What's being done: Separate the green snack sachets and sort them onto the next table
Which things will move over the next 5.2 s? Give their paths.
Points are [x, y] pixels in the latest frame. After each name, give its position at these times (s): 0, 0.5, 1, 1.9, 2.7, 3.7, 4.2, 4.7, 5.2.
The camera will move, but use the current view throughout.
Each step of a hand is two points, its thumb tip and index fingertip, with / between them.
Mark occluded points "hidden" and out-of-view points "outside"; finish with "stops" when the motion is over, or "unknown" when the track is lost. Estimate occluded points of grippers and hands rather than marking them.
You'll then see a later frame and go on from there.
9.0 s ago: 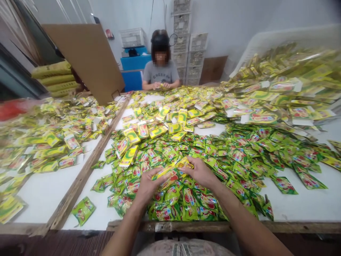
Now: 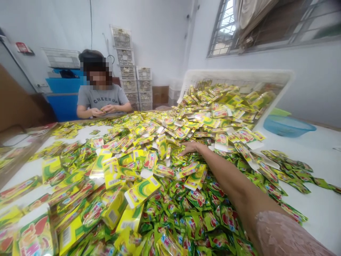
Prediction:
yellow snack box: hidden [144, 195] outside outside hidden hidden hidden hidden hidden
right hand: [180, 157]/[179, 147] [170, 191]/[162, 180] outside outside/[221, 255] outside outside unknown

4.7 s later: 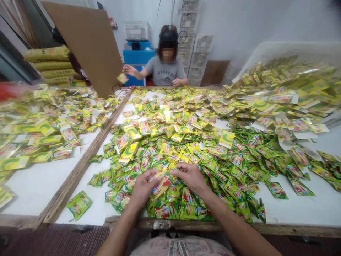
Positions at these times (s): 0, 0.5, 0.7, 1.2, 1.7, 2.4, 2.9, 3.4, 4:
small yellow sachet: hidden hidden hidden [184, 159] [182, 158] [170, 170] [168, 172] [174, 168] [174, 168]
yellow snack box: [129, 151] [129, 151] [129, 151] [129, 151] [129, 151] [129, 151] [129, 151] [133, 149] [165, 162]
right hand: [170, 171]/[174, 173] [172, 170]/[173, 169] [172, 170]/[172, 168] [164, 180]/[163, 175] [184, 155]/[184, 147] [171, 166]/[174, 164] [167, 173]/[174, 177] [172, 169]/[171, 167] [170, 171]/[166, 166]

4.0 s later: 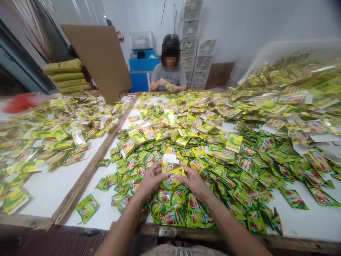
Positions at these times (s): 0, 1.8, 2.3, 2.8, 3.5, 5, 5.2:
small yellow sachet: hidden [171, 153] [176, 161] [171, 171] [179, 175] [184, 165] [183, 168]
yellow snack box: [128, 146] [128, 146] [128, 146] [128, 146] [137, 137] [167, 181] [168, 181]
left hand: [168, 170]/[167, 161] [100, 138]/[75, 133] [154, 161]/[149, 163] [168, 171]/[167, 172] [139, 145]/[134, 132] [166, 181]/[169, 174] [166, 181]/[169, 175]
right hand: [174, 175]/[171, 170] [172, 151]/[175, 143] [174, 161]/[178, 164] [171, 173]/[179, 176] [177, 174]/[178, 171] [183, 163]/[187, 167] [183, 167]/[190, 172]

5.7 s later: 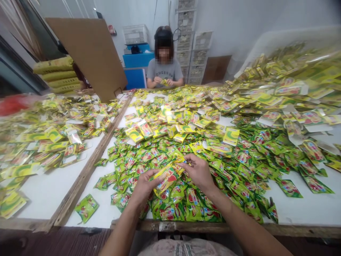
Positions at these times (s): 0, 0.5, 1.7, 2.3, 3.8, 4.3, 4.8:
yellow snack box: [165, 179] [166, 180] [164, 181] [167, 183] [161, 184] [162, 176] [158, 187]
left hand: [166, 176]/[166, 171] [167, 178]/[168, 170] [167, 181]/[166, 174] [170, 181]/[170, 175] [166, 182]/[163, 174] [168, 184]/[166, 182] [165, 188]/[166, 183]
right hand: [177, 162]/[183, 163] [177, 165]/[180, 164] [171, 177]/[175, 162] [170, 183]/[176, 165] [167, 185]/[168, 161] [169, 176]/[169, 156] [163, 182]/[162, 166]

